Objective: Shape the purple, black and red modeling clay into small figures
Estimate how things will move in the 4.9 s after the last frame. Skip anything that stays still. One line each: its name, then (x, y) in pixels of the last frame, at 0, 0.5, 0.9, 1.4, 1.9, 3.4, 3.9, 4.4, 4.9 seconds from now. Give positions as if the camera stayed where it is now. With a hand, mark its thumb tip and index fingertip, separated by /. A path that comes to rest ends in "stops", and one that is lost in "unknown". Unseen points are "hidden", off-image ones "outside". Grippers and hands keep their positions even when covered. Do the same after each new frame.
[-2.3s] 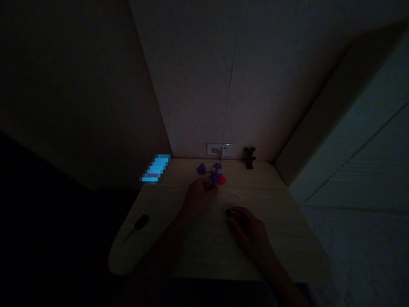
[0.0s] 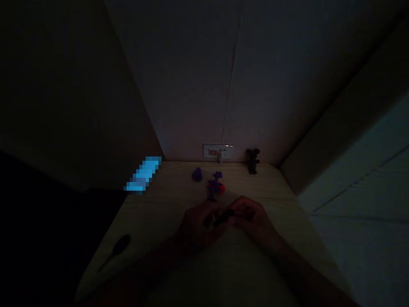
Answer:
black clay piece: (222, 217) (229, 213) (234, 205) (223, 213) (233, 213) stops
left hand: (225, 223)/(224, 213) (212, 209)/(213, 206) (197, 189)/(197, 196) (223, 223)/(221, 204) (208, 211)/(202, 201) (206, 209)/(204, 193) (201, 204)/(199, 190) (196, 197)/(200, 198) (201, 191)/(202, 193)
right hand: (226, 219)/(231, 213) (234, 207)/(232, 202) (237, 200)/(235, 196) (229, 209)/(230, 209) (235, 212)/(233, 205) (233, 210)/(231, 203) (234, 209)/(231, 203) (234, 209)/(232, 203) (228, 203)/(230, 202)

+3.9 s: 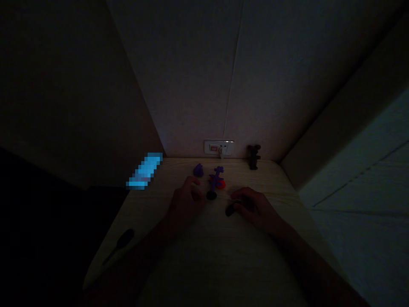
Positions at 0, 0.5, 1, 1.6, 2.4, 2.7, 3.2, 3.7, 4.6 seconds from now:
purple clay figure with black base: (215, 182) (215, 182) (215, 182) (214, 179) (260, 169) (275, 161) (272, 160) (280, 163) (270, 158)
left hand: (202, 199)/(200, 186) (198, 193)/(201, 194) (202, 186)/(203, 188) (205, 190)/(208, 188) (210, 190)/(214, 191) (212, 191)/(212, 188) (246, 179)/(245, 178) (270, 177)/(270, 173) unknown
right hand: (235, 204)/(232, 198) (235, 204)/(233, 198) (230, 198)/(231, 197) (210, 195)/(215, 203) (256, 187)/(258, 181) (269, 176)/(270, 175) (269, 175)/(270, 174) (273, 182)/(274, 178) (269, 172)/(266, 171)

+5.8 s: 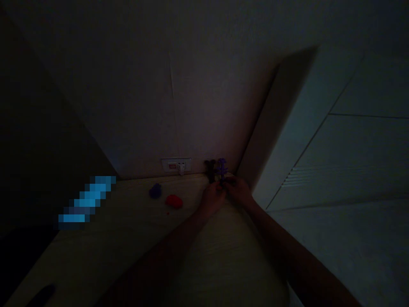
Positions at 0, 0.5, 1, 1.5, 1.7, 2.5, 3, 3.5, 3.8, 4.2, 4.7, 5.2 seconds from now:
red clay lump: (174, 201) (174, 201) (174, 201) (174, 201) (174, 201) (174, 201) (174, 201) (174, 201) (174, 201) (174, 199) (180, 194) (178, 196)
left hand: (224, 191)/(225, 186) (213, 187)/(214, 185) (150, 185)/(154, 194) (146, 194)/(150, 198) (146, 194)/(150, 199) (142, 192)/(141, 203) (147, 193)/(147, 192) (152, 194)/(152, 194) (170, 202)/(170, 195) (173, 201)/(172, 191) (154, 191)/(156, 188) (159, 194)/(160, 186)
right hand: (223, 183)/(223, 181) (221, 193)/(223, 182) (172, 205)/(171, 208) (174, 207)/(173, 216) (174, 208)/(174, 217) (185, 197)/(187, 213) (189, 193)/(189, 197) (181, 201)/(183, 195) (175, 206)/(175, 198) (174, 207)/(176, 197) (177, 197)/(182, 193) (179, 201)/(182, 191)

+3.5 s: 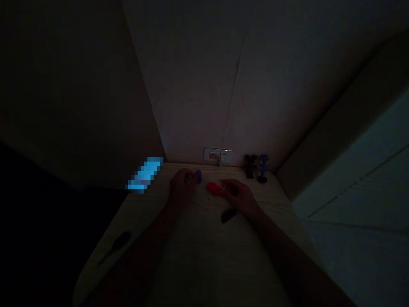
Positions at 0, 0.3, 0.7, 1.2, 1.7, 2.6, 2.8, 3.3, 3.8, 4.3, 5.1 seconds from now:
purple clay lump: (197, 177) (197, 177) (197, 177) (197, 175) (196, 177) (197, 176) (198, 177) (195, 176) (192, 177) (189, 179) (197, 178)
red clay lump: (214, 188) (215, 188) (215, 185) (221, 182) stops
left hand: (195, 178)/(194, 177) (210, 187)/(210, 181) (213, 188)/(212, 178) (198, 175)/(198, 173) (199, 179)/(200, 172) (199, 177)/(200, 173) (199, 178)/(199, 171) (196, 176)/(198, 176) (190, 172)/(188, 185) (193, 172)/(192, 181) (200, 179)/(201, 177)

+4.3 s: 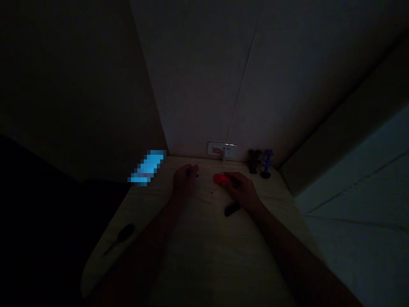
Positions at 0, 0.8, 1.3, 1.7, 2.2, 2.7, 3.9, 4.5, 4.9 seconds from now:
purple clay lump: (192, 173) (200, 172) (200, 173) (201, 170) (192, 164) (196, 171) (204, 179) (202, 175) (202, 175)
red clay lump: (221, 179) (222, 179) (222, 178) (222, 178) (222, 178) (225, 176) (230, 176) (225, 181) (225, 183)
left hand: (196, 166)/(195, 175) (204, 173)/(204, 171) (201, 169)/(203, 169) (199, 165)/(201, 168) (199, 165)/(196, 163) (199, 167)/(200, 174) (207, 182)/(210, 176) (207, 177)/(208, 172) (207, 175)/(206, 173)
right hand: (222, 183)/(223, 176) (222, 181)/(224, 176) (223, 179)/(225, 176) (226, 178)/(226, 176) (224, 179)/(225, 175) (225, 179)/(224, 173) (227, 179)/(229, 172) (223, 184)/(225, 175) (237, 175)/(234, 174)

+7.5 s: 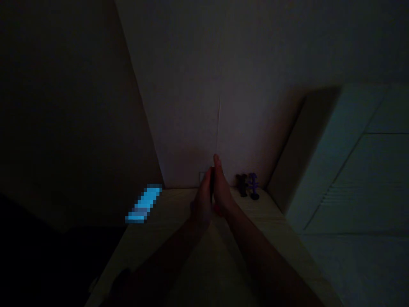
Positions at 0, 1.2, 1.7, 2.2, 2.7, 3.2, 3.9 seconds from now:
black clay piece: hidden (219, 170) (216, 176) (213, 182) (214, 183) (208, 187) (213, 177)
left hand: (202, 169)/(215, 162) (220, 176)/(218, 174) (217, 177)/(215, 173) (213, 176)/(216, 177) (217, 178)/(214, 177) (208, 173)/(211, 180) (217, 174)/(213, 173)
right hand: (213, 164)/(206, 153) (217, 176)/(218, 168) (215, 182)/(213, 175) (213, 180)/(215, 180) (214, 176)/(215, 180) (208, 184)/(214, 182) (209, 177)/(211, 176)

